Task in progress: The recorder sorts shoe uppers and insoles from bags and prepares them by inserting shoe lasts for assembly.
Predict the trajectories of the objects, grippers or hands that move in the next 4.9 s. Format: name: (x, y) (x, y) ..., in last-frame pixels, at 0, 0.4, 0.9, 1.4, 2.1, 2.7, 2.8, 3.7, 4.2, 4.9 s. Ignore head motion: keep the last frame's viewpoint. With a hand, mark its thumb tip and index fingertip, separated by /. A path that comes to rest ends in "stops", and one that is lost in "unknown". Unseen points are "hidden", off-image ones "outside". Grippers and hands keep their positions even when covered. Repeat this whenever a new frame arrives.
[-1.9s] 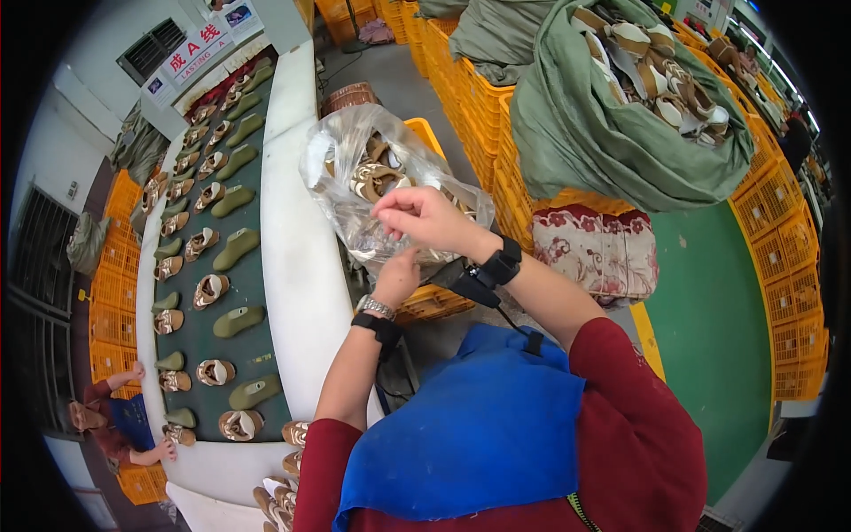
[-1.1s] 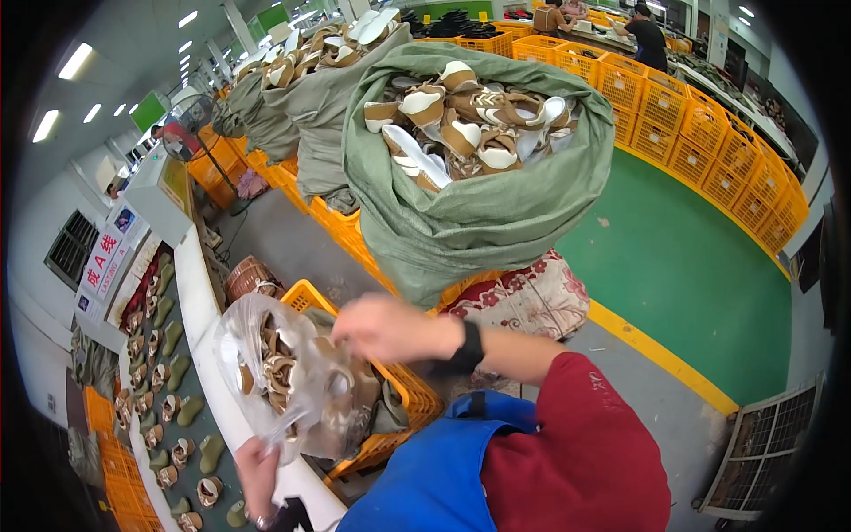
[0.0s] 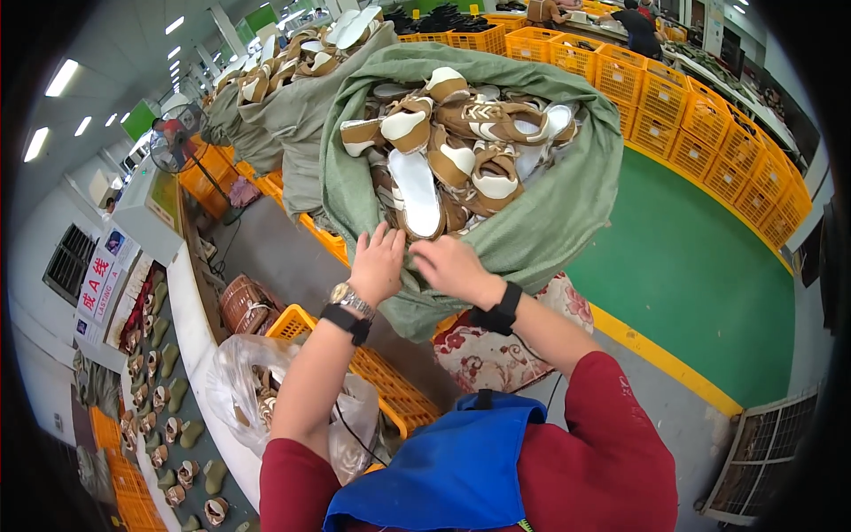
brown and white shoe upper: hidden hidden hidden (411, 193) (280, 320) (288, 324) (294, 314) (513, 93) (503, 88) (503, 88)
brown and white shoe upper: hidden hidden hidden hidden hidden hidden hidden hidden (421, 217) (435, 203)
left hand: (394, 264)/(407, 230) (379, 269)/(392, 255) (369, 268)/(378, 249) (377, 264)/(366, 235) (291, 371)/(278, 346) (312, 369)/(304, 352) (317, 359)/(310, 341) (416, 272)/(420, 251) (421, 281)/(424, 265) (425, 287)/(426, 281)
right hand: (420, 263)/(419, 256) (440, 185)/(435, 168) (397, 237)/(404, 232) (476, 198)/(475, 199) (328, 301)/(322, 284) (324, 350)/(308, 316) (332, 343)/(313, 307) (503, 88)/(518, 68) (446, 211)/(429, 208) (430, 179)/(437, 181)

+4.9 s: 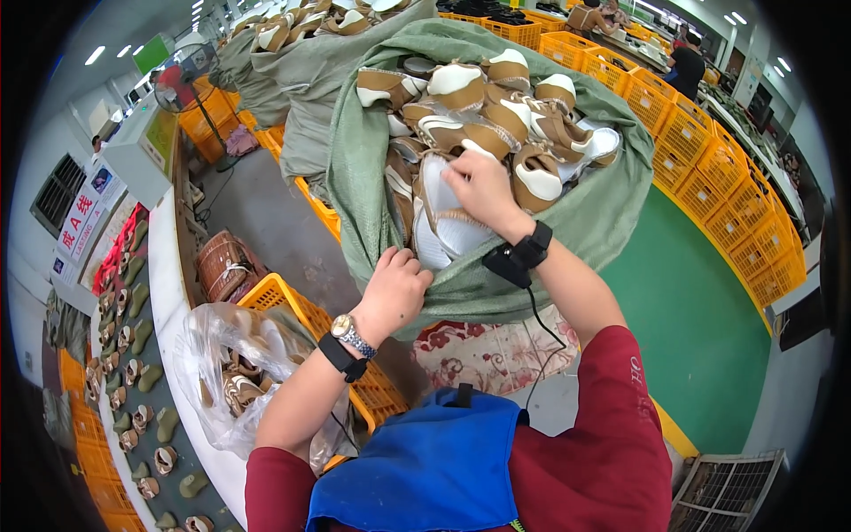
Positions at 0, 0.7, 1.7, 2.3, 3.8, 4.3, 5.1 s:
clear plastic bag of shoe uppers: (253, 379) (253, 379) (253, 393) (241, 412) (265, 396) (259, 390) (258, 395)
brown and white shoe upper: (449, 206) (367, 182) (225, 382) (243, 440) (288, 424) stops
left hand: (417, 291)/(419, 284) (358, 242)/(335, 215) (309, 406)/(273, 388) (299, 488)/(292, 486) (323, 459)/(317, 447) (317, 461)/(309, 450) (311, 442)/(297, 415)
right hand: (444, 174)/(451, 177) (397, 108)/(398, 123) (283, 340)/(267, 335) (305, 442)/(299, 435) (383, 235)/(380, 227) (385, 181)/(389, 175) (358, 192)/(371, 170)

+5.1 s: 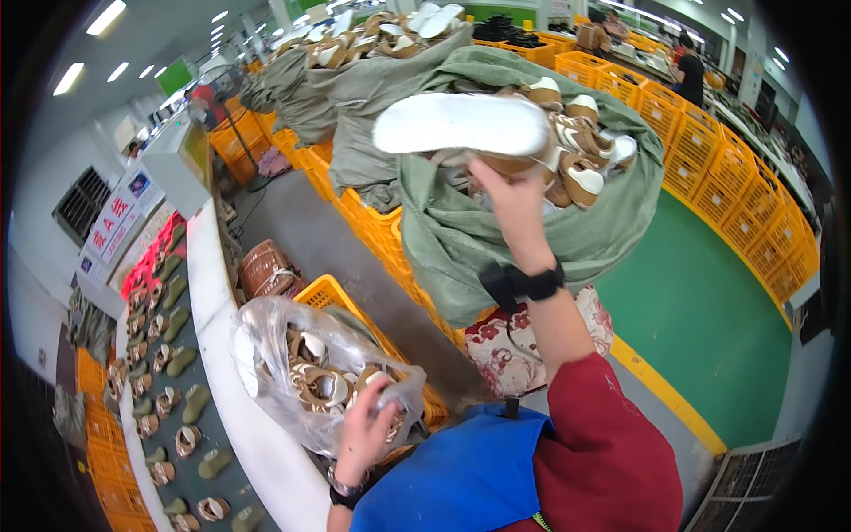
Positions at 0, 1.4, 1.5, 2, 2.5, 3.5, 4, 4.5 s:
green woven sack of shoe uppers: (529, 186) (529, 186) (529, 186) (529, 186) (529, 186) (529, 186) (541, 177) (550, 171)
brown and white shoe upper: (463, 130) (512, 178) (482, 183) (475, 187) (475, 187) (475, 187) hidden hidden
left hand: (392, 405)/(381, 377) (360, 414)/(358, 401) (367, 412)/(365, 398) (375, 426)/(370, 411) (422, 383)/(440, 348) (593, 315)/(615, 270) (574, 250)/(572, 224) (590, 244)/(580, 231)
right hand: (473, 165)/(480, 151) (536, 178)/(533, 183) (491, 187)/(495, 184) (479, 250)/(482, 223) (605, 285)/(609, 279) (616, 444)/(613, 446) (679, 424)/(676, 425) (699, 279)/(697, 267)

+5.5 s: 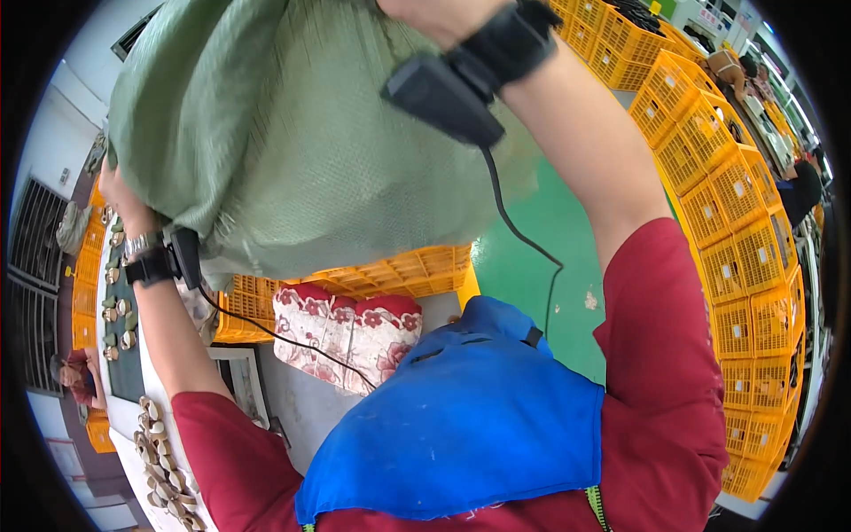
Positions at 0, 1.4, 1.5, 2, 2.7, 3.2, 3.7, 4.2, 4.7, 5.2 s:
green woven sack of shoe uppers: (326, 140) (365, 181) (369, 176) (381, 174) (382, 177) (383, 180) (367, 179) (363, 172) (362, 165) (362, 165)
brown and white shoe upper: hidden (312, 219) (312, 219) (312, 219) (312, 219) (312, 219) (312, 219) (293, 151) (319, 213) (299, 168)
brown and white shoe upper: hidden hidden hidden hidden hidden (463, 161) (463, 161) (463, 161) (463, 161) (459, 178)
left hand: (129, 149)/(130, 135) (262, 290)/(248, 251) (263, 286)/(247, 254) (285, 310)/(248, 273) (304, 309)/(294, 301) (348, 318)/(360, 291) (318, 309)/(325, 283) (332, 312)/(323, 274) (241, 270)/(287, 227) (332, 247)/(290, 200)
right hand: outside (508, 84)/(500, 70) (531, 13)/(521, 12) (603, 79)/(597, 75) (581, 50)/(567, 44) (480, 195)/(461, 165) (405, 268)/(411, 253) (356, 169)/(350, 146) (393, 142)/(358, 119) (497, 173)/(511, 140)

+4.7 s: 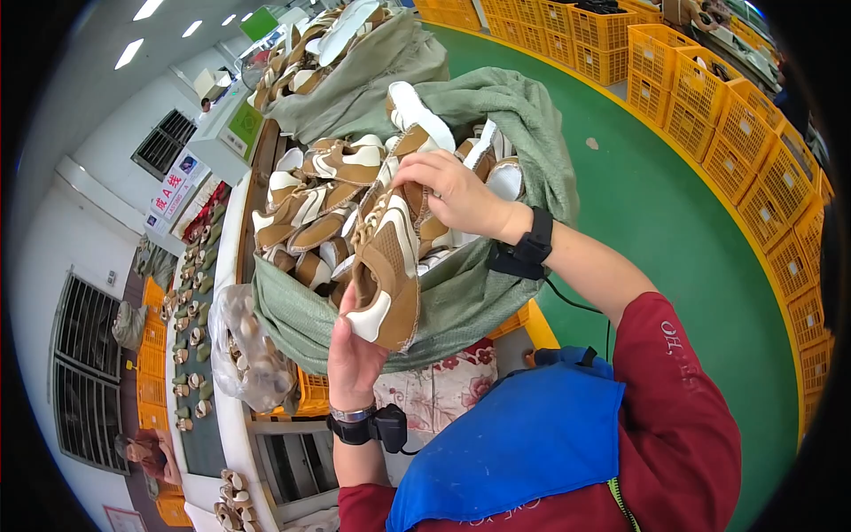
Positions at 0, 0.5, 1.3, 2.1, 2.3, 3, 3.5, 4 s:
brown and white shoe upper: (386, 266) (359, 235) (364, 228) (361, 246) (361, 246) (361, 246) hidden hidden
brown and white shoe upper: (503, 182) (490, 212) (463, 151) (362, 354) (354, 388) (398, 494) (282, 468) (201, 369)
left hand: (332, 313)/(362, 279) (401, 292)/(360, 259) (388, 271)/(347, 246) (287, 340)/(303, 334) (285, 371)/(294, 348) (354, 508)/(374, 484) (347, 523)/(348, 518) (338, 531)/(334, 525)
right hand: (430, 196)/(400, 184) (519, 199)/(522, 168) (541, 173)/(547, 137) (454, 329)/(422, 289) (440, 384)/(414, 349) (421, 483)/(413, 477) (302, 438)/(299, 432) (208, 349)/(205, 341)

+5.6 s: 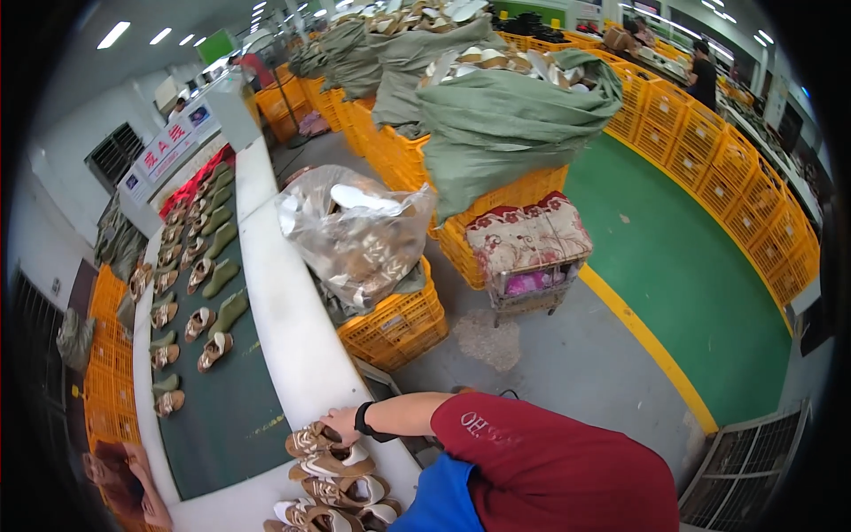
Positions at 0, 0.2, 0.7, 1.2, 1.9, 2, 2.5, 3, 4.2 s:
bunch of brown and white shoe uppers: (332, 485) (332, 485) outside outside outside outside outside outside outside
left hand: (276, 467)/(262, 448) outside outside outside outside outside outside outside outside
right hand: (344, 447)/(324, 421) (345, 449)/(333, 433) (314, 432)/(324, 431) (279, 495)/(294, 498) outside outside outside outside/(373, 522) (301, 467)/(301, 459)

